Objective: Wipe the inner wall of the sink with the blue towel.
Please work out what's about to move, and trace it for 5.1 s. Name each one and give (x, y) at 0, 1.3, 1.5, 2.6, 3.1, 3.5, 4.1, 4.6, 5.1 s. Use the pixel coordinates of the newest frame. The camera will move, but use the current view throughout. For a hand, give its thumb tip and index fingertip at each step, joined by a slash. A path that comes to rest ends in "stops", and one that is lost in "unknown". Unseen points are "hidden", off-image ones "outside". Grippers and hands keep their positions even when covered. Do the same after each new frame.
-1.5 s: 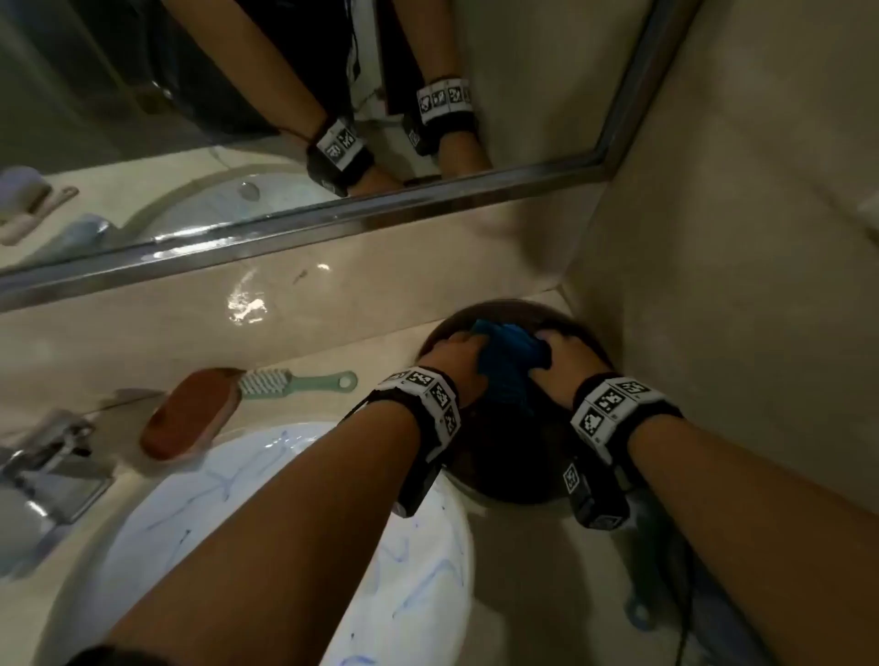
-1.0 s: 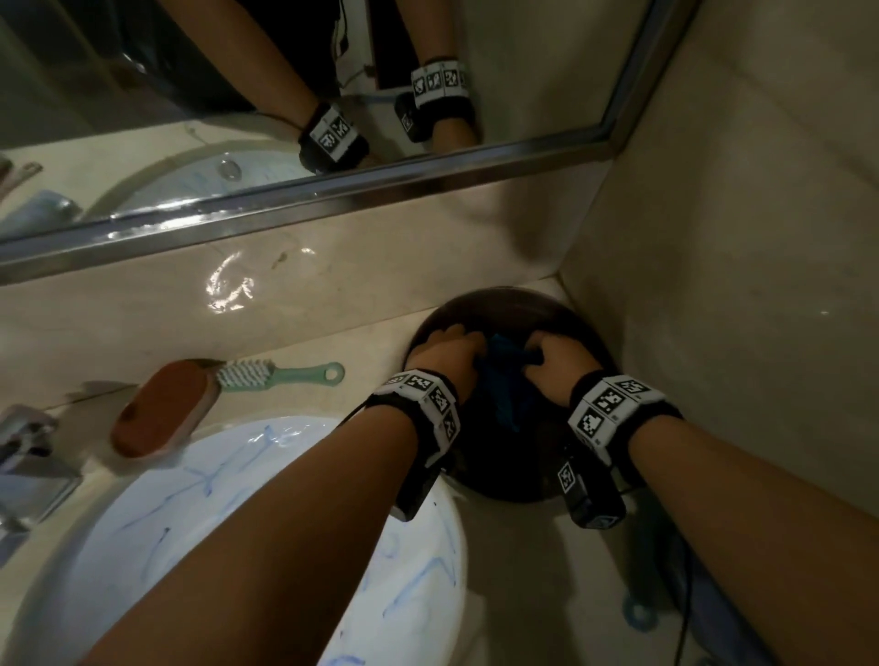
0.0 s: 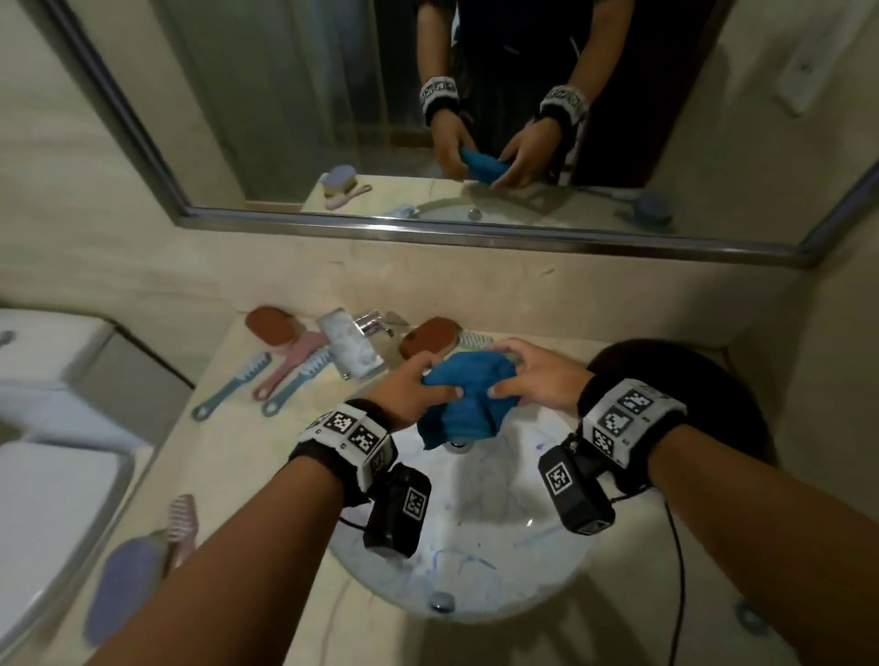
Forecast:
blue towel: (467, 395) (353, 430) (346, 431) (369, 436) (347, 454) (340, 488) (337, 470) (338, 447) (335, 481)
left hand: (465, 396)/(450, 380) (343, 433)/(340, 413) (338, 419)/(323, 402) (300, 508)/(307, 420) (302, 508)/(307, 412) stops
right hand: (488, 397)/(481, 358) (364, 413)/(365, 398) (361, 421)/(356, 403) (373, 431)/(374, 418) (342, 451)/(345, 440) (332, 488)/(332, 470) (331, 467)/(336, 452) (334, 447)/(334, 432) (331, 482)/(332, 466)

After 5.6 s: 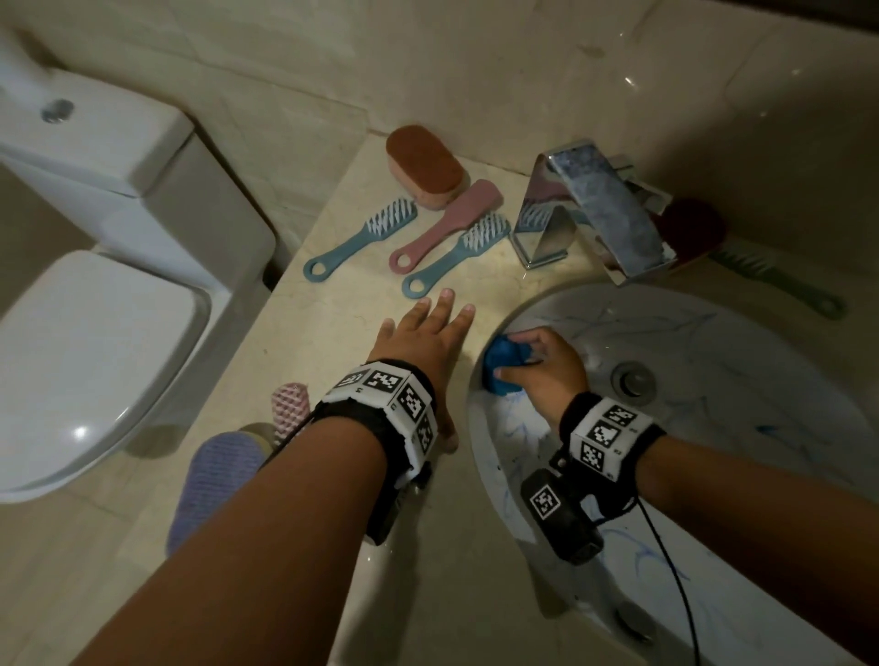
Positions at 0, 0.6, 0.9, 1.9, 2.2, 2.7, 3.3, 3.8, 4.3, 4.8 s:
blue towel: (504, 364) (533, 338) (509, 366) (493, 406) (491, 434) (492, 458) (544, 545) (561, 562) (547, 547) (527, 515)
left hand: (449, 445)/(469, 303) (448, 444)/(468, 302) (449, 445)/(470, 301) (448, 443)/(468, 299) (452, 479)/(458, 335) (461, 521)/(450, 356) stops
right hand: (499, 369)/(511, 341) (530, 334)/(544, 321) (509, 362)/(517, 350) (489, 404)/(492, 386) (496, 430)/(488, 417) (493, 459)/(481, 434) (542, 554)/(523, 537) (554, 560)/(536, 547) (549, 554)/(532, 538) (532, 526)/(515, 508)

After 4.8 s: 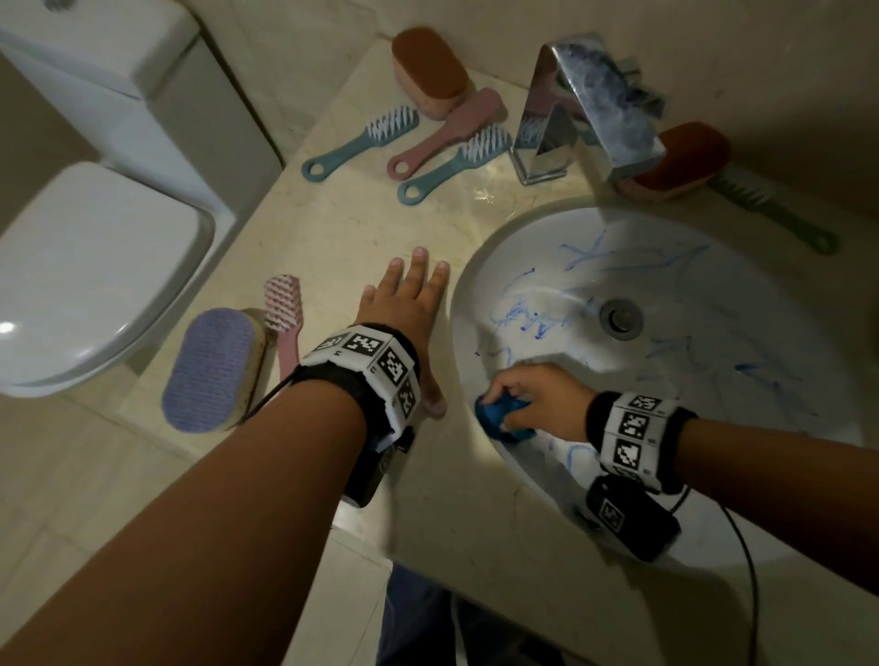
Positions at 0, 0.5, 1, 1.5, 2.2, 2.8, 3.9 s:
blue towel: (501, 417) (475, 334) (499, 272) (501, 267) (601, 244) (621, 244) (483, 336)
left hand: (437, 410)/(440, 259) (438, 407)/(443, 259) (440, 316)/(489, 191) (439, 318)/(481, 192) (441, 322)/(480, 191) (441, 320)/(480, 190) (443, 302)/(476, 196)
right hand: (505, 427)/(490, 411) (478, 335)/(472, 320) (494, 273)/(511, 262) (495, 257)/(512, 245) (602, 232)/(616, 241) (633, 229)/(645, 243) (492, 335)/(487, 324)

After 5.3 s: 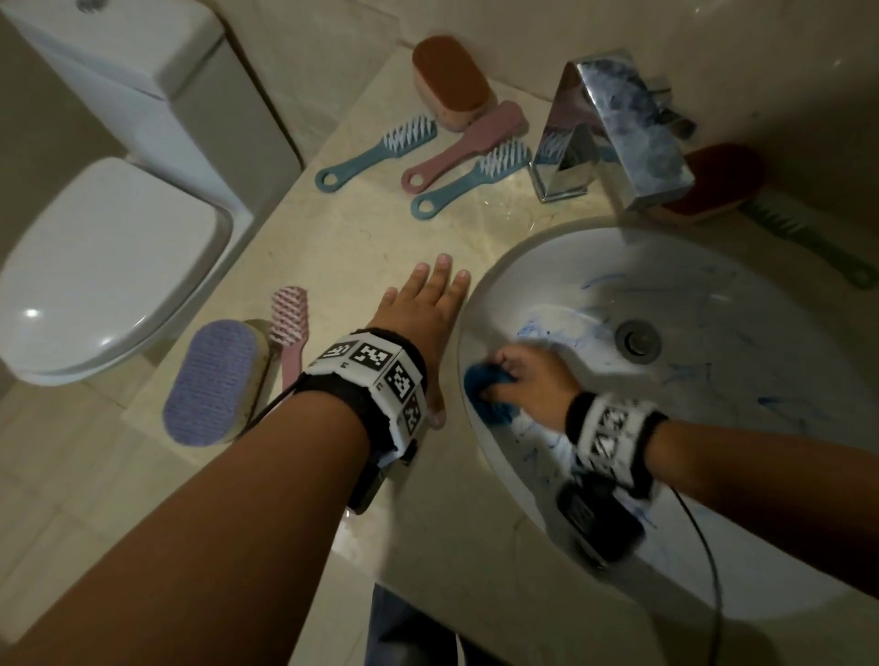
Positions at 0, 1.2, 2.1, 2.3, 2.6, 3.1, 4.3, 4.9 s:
blue towel: (488, 393) (562, 510) (645, 374) (643, 361) (645, 367) (628, 383) (586, 405) (589, 389)
left hand: (436, 418)/(461, 267) (434, 420)/(461, 268) (636, 390)/(606, 312) (639, 379)/(605, 321) (584, 342)/(575, 316) (559, 313)/(546, 310) (537, 374)/(537, 352) (559, 373)/(570, 352)
right hand: (486, 395)/(485, 376) (572, 506)/(537, 498) (671, 366)/(676, 340) (666, 356)/(678, 332) (685, 338)/(679, 312) (672, 325)/(646, 337) (615, 405)/(613, 384) (595, 397)/(597, 330)

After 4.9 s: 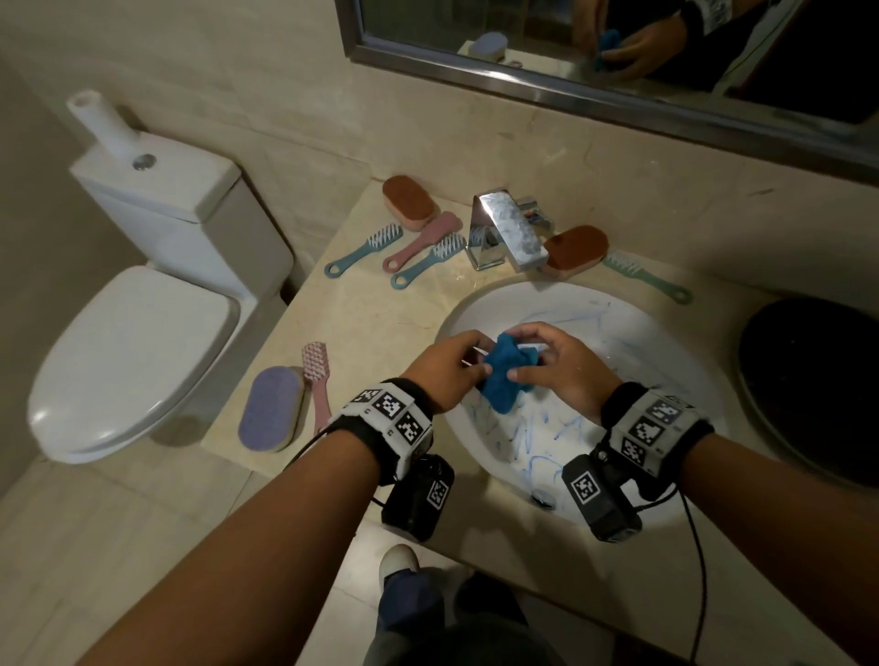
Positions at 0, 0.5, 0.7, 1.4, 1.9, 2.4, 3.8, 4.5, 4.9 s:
blue towel: (505, 371) (520, 355) (493, 347) (471, 338) (461, 382) (465, 412) (496, 328) (544, 321) (546, 318)
left hand: (487, 364)/(493, 353) (443, 396)/(438, 319) (438, 398)/(438, 310) (435, 406)/(438, 309) (433, 424)/(434, 319) stops
right hand: (508, 374)/(504, 337) (519, 351)/(520, 333) (494, 343)/(495, 330) (468, 335)/(472, 325) (471, 375)/(462, 373) (464, 430)/(454, 405) (493, 323)/(503, 318) (535, 317)/(554, 317) (539, 315)/(556, 315)

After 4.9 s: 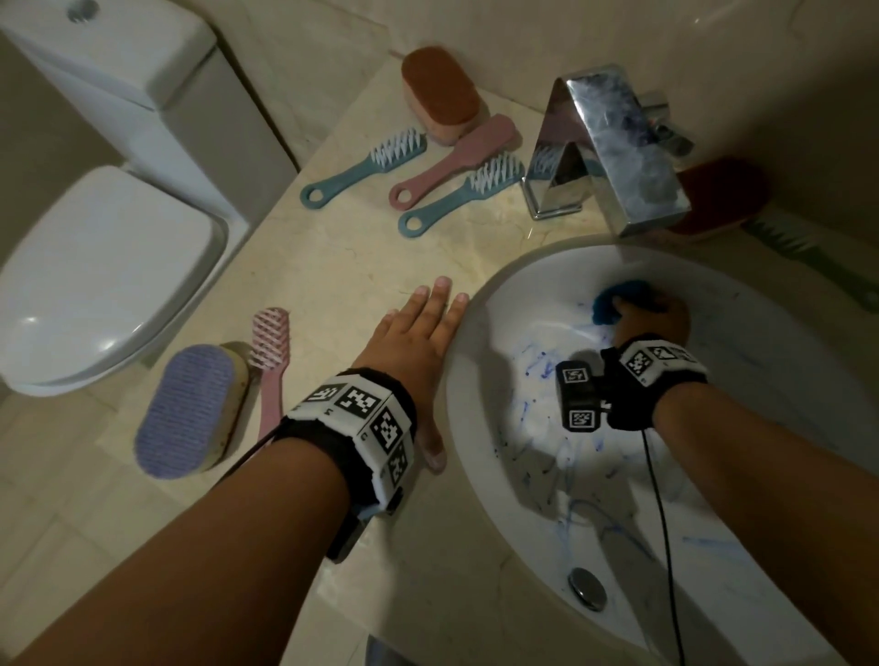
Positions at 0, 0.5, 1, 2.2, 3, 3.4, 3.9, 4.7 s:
blue towel: (622, 301) (531, 330) (523, 342) (492, 417) (518, 480) (529, 489) (492, 427) (503, 444)
right hand: (613, 296)/(636, 297) (533, 341)/(529, 313) (528, 350)/(521, 336) (513, 418)/(478, 410) (540, 476)/(504, 472) (538, 482)/(508, 470) (510, 430)/(485, 415) (532, 429)/(495, 432)

